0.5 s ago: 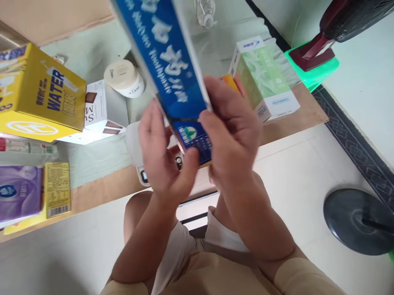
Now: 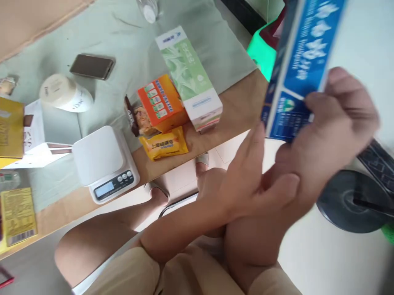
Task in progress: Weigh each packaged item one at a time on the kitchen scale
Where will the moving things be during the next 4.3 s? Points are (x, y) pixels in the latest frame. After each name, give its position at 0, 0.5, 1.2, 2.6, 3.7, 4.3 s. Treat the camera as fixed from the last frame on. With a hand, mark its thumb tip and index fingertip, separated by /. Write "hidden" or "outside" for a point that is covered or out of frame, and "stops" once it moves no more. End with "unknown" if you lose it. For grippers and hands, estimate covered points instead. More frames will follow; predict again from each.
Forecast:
blue toothpaste box: (303, 61) (215, 83) (211, 74) (188, 149) hidden hidden
yellow WATER carton: (10, 129) (10, 129) (10, 129) (10, 129) (13, 125) (38, 116)
right hand: (306, 94)/(301, 74) (232, 93)/(226, 87) (232, 102)/(222, 89) (234, 132)/(192, 143) outside outside

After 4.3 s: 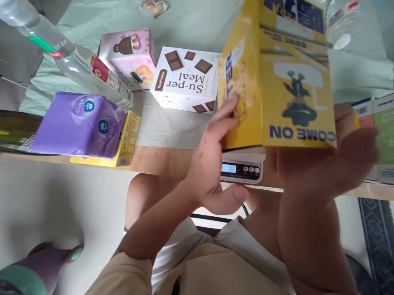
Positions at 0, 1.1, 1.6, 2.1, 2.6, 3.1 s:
yellow WATER carton: (280, 78) (268, 116) (267, 113) (264, 112) (262, 116) (240, 123)
left hand: (246, 200)/(251, 123) (210, 162)/(217, 117) unknown
right hand: (353, 129)/(313, 139) (360, 137)/(311, 127) (333, 139)/(309, 130) (350, 144)/(328, 133) (326, 137)/(313, 111) (302, 134)/(289, 104)

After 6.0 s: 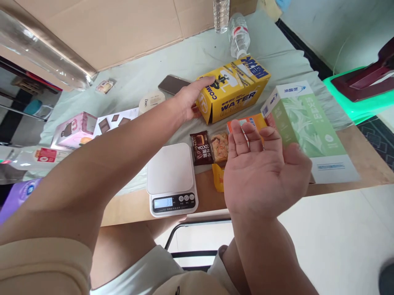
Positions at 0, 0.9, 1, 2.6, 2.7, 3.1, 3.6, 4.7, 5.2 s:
yellow WATER carton: (234, 88) (231, 87) (230, 88) (233, 89) (233, 90) (232, 93) (173, 121) stops
white Su-per Meal box: (114, 123) (114, 123) (114, 123) (114, 123) (114, 123) (114, 123) (114, 123) (94, 138) (142, 167)
left hand: (215, 76)/(209, 86) (205, 73)/(202, 84) (204, 73)/(200, 82) unknown
right hand: (289, 141)/(264, 134) (285, 140)/(259, 135) (287, 140)/(258, 136) (299, 44)/(296, 50) unknown

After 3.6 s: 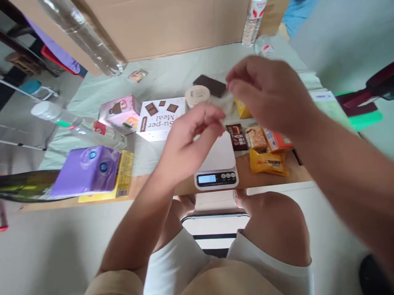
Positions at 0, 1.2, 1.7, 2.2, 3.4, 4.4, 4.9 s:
white Su-per Meal box: (161, 117) (157, 113) (208, 138) (212, 139) (211, 139) hidden hidden
left hand: (217, 126)/(226, 124) (131, 137)/(132, 125) (169, 167)/(175, 147) (162, 137)/(159, 140) (184, 142)/(182, 136) unknown

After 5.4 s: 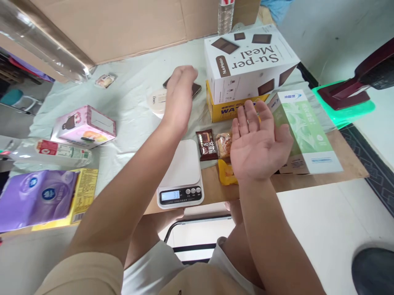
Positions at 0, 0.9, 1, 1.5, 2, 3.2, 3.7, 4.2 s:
cream Dove jar: (158, 102) (158, 102) (158, 102) (160, 111) (160, 150) (165, 165) stops
left hand: (189, 72)/(196, 78) (127, 153)/(136, 158) (128, 152)/(136, 159) (130, 149)/(133, 158) (129, 148)/(134, 160) (159, 204)/(137, 152) (164, 204)/(141, 155) (165, 198)/(144, 151)
right hand: (281, 126)/(254, 103) (159, 151)/(168, 137) (158, 144)/(166, 131) (154, 114)/(162, 103) (164, 170)/(157, 135) (178, 170)/(184, 144) (173, 183)/(178, 149) (175, 180)/(181, 148)

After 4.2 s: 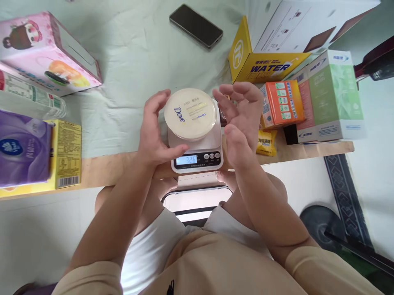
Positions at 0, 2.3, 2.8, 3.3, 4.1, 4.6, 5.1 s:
pink cartoon box: (52, 56) (52, 56) (52, 56) (52, 56) (98, 60) (147, 65) (165, 83)
left hand: (184, 157)/(163, 94) outside (184, 145)/(190, 151) (106, 116)/(125, 132) (76, 99)/(92, 113) (92, 92)/(104, 107) unknown

